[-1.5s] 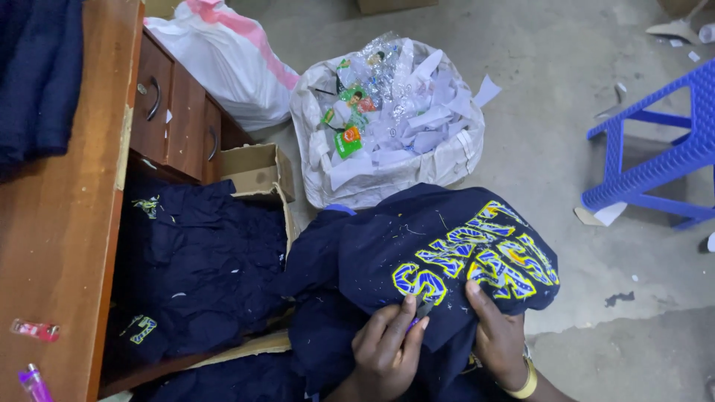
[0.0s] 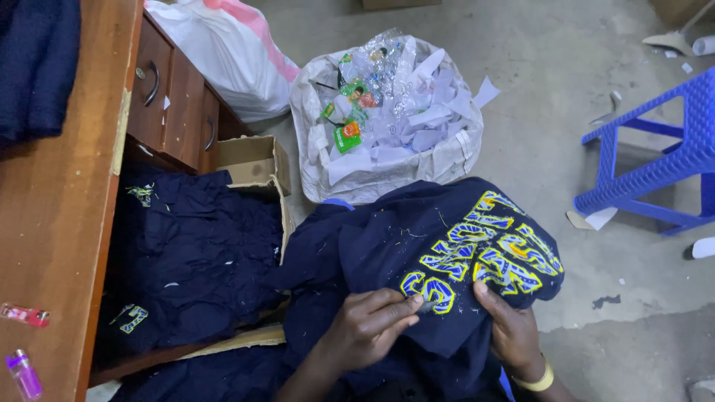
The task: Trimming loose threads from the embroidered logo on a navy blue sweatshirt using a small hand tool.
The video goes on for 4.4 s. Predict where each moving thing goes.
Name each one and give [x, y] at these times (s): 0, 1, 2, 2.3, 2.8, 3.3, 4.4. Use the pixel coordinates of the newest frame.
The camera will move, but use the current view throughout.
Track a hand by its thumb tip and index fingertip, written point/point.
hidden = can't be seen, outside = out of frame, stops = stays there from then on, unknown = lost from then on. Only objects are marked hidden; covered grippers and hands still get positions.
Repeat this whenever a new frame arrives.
small purple thread snips: [413, 309] [417, 312] [410, 323] [416, 327] [419, 326] [413, 319] [407, 327]
left hand: [417, 316]/[421, 301] [425, 312]/[421, 299] [416, 327]/[419, 310] [416, 332]/[423, 317] [415, 334]/[428, 321] [417, 327]/[422, 312] [412, 330]/[401, 312]
right hand: [481, 304]/[478, 286] [482, 292]/[483, 270] [464, 305]/[460, 266] [468, 314]/[458, 278] [467, 312]/[458, 275] [469, 314]/[455, 277] [486, 304]/[471, 281]

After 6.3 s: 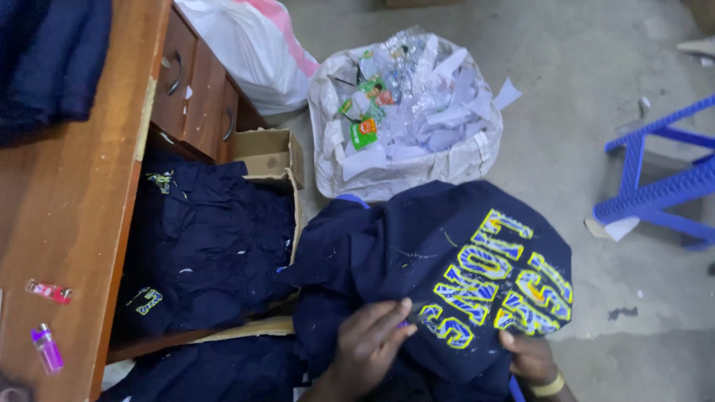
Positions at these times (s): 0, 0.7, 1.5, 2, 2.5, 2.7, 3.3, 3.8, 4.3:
small purple thread snips: [407, 320] [421, 322] [418, 317] [411, 306] [426, 322] [427, 323] [429, 326] [430, 326] [424, 323]
left hand: [416, 328]/[410, 308] [423, 326]/[423, 305] [421, 318]/[429, 310] [416, 316]/[412, 295] [425, 317]/[435, 311] [429, 317]/[437, 313] [431, 320]/[436, 316] [432, 324]/[436, 314] [426, 320]/[431, 313]
right hand: [501, 333]/[496, 291] [511, 321]/[492, 286] [507, 324]/[496, 285] [517, 294]/[491, 274] [515, 298]/[496, 278] [516, 300]/[494, 280] stops

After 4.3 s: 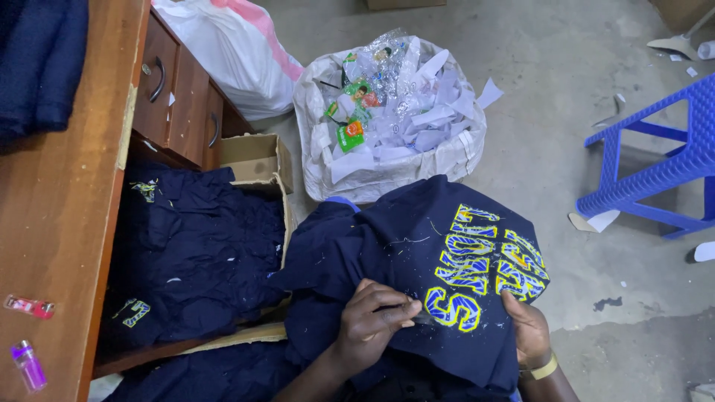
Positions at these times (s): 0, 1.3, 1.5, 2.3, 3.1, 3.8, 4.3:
small purple thread snips: [413, 316] [413, 318] [415, 318] [435, 332] [429, 335] [425, 323] [425, 312]
left hand: [415, 314]/[419, 306] [421, 317]/[428, 312] [419, 317]/[431, 311] [436, 336]/[432, 317] [435, 338]/[430, 315] [429, 329]/[434, 315] [433, 313]/[444, 304]
right hand: [506, 293]/[485, 274] [505, 296]/[487, 275] [503, 295]/[485, 275] [498, 290]/[477, 271] [492, 304]/[476, 273] [475, 309]/[472, 274] [468, 322]/[465, 281]

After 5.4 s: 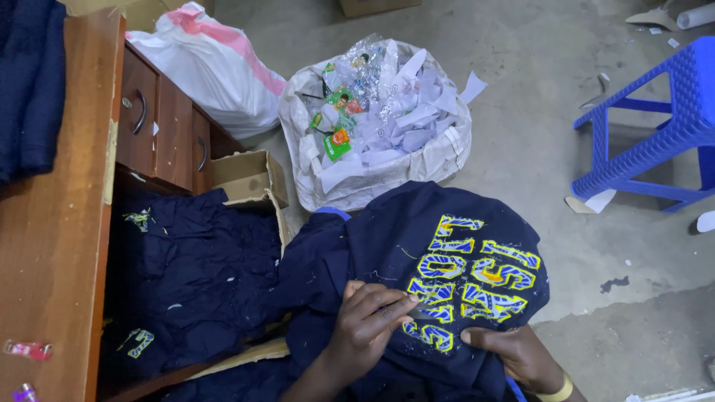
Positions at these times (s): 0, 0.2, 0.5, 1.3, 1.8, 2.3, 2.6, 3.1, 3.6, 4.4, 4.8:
small purple thread snips: [403, 309] [406, 307] [406, 306] [407, 308] [421, 305] [424, 302] [427, 307] [418, 310] [384, 316] [401, 321] [388, 313]
left hand: [409, 313]/[414, 300] [408, 308]/[416, 301] [408, 306]/[416, 301] [413, 310]/[419, 299] [421, 307]/[427, 292] [421, 306]/[430, 294] [426, 309]/[434, 297] [418, 305]/[427, 300] [387, 311]/[383, 297] [405, 318]/[405, 304] [400, 315]/[396, 299]
right hand: [460, 331]/[458, 292] [459, 332]/[456, 297] [462, 329]/[463, 288] [459, 330]/[458, 297] [459, 328]/[463, 290] [457, 332]/[462, 292] [457, 332]/[462, 292] [459, 330]/[462, 288] [461, 331]/[454, 294] [463, 345]/[457, 295] [482, 345]/[474, 290]

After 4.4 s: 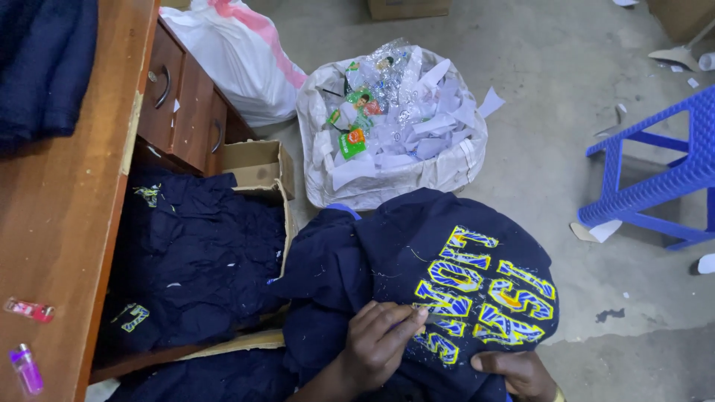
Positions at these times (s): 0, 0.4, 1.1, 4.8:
small purple thread snips: [416, 324] [403, 314] [411, 315] [409, 302]
right hand: [471, 355]/[467, 305] [488, 357]/[484, 302] [478, 366]/[481, 306] unknown

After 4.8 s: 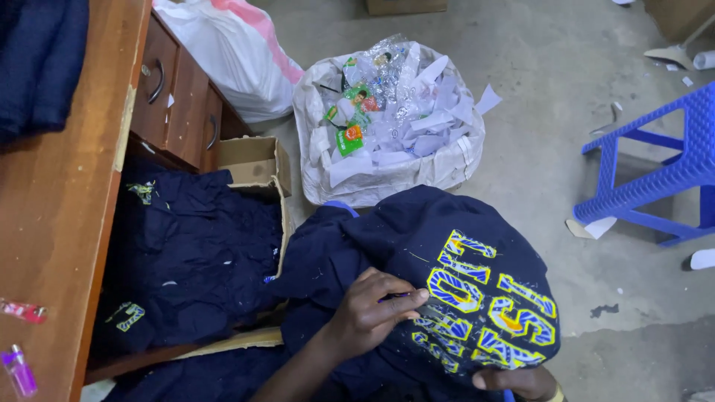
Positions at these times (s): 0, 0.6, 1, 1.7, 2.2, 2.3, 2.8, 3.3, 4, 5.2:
small purple thread snips: [410, 301] [407, 303] [410, 302] [413, 306] [424, 310] [425, 306] [424, 309] [427, 312] [420, 306] [415, 308]

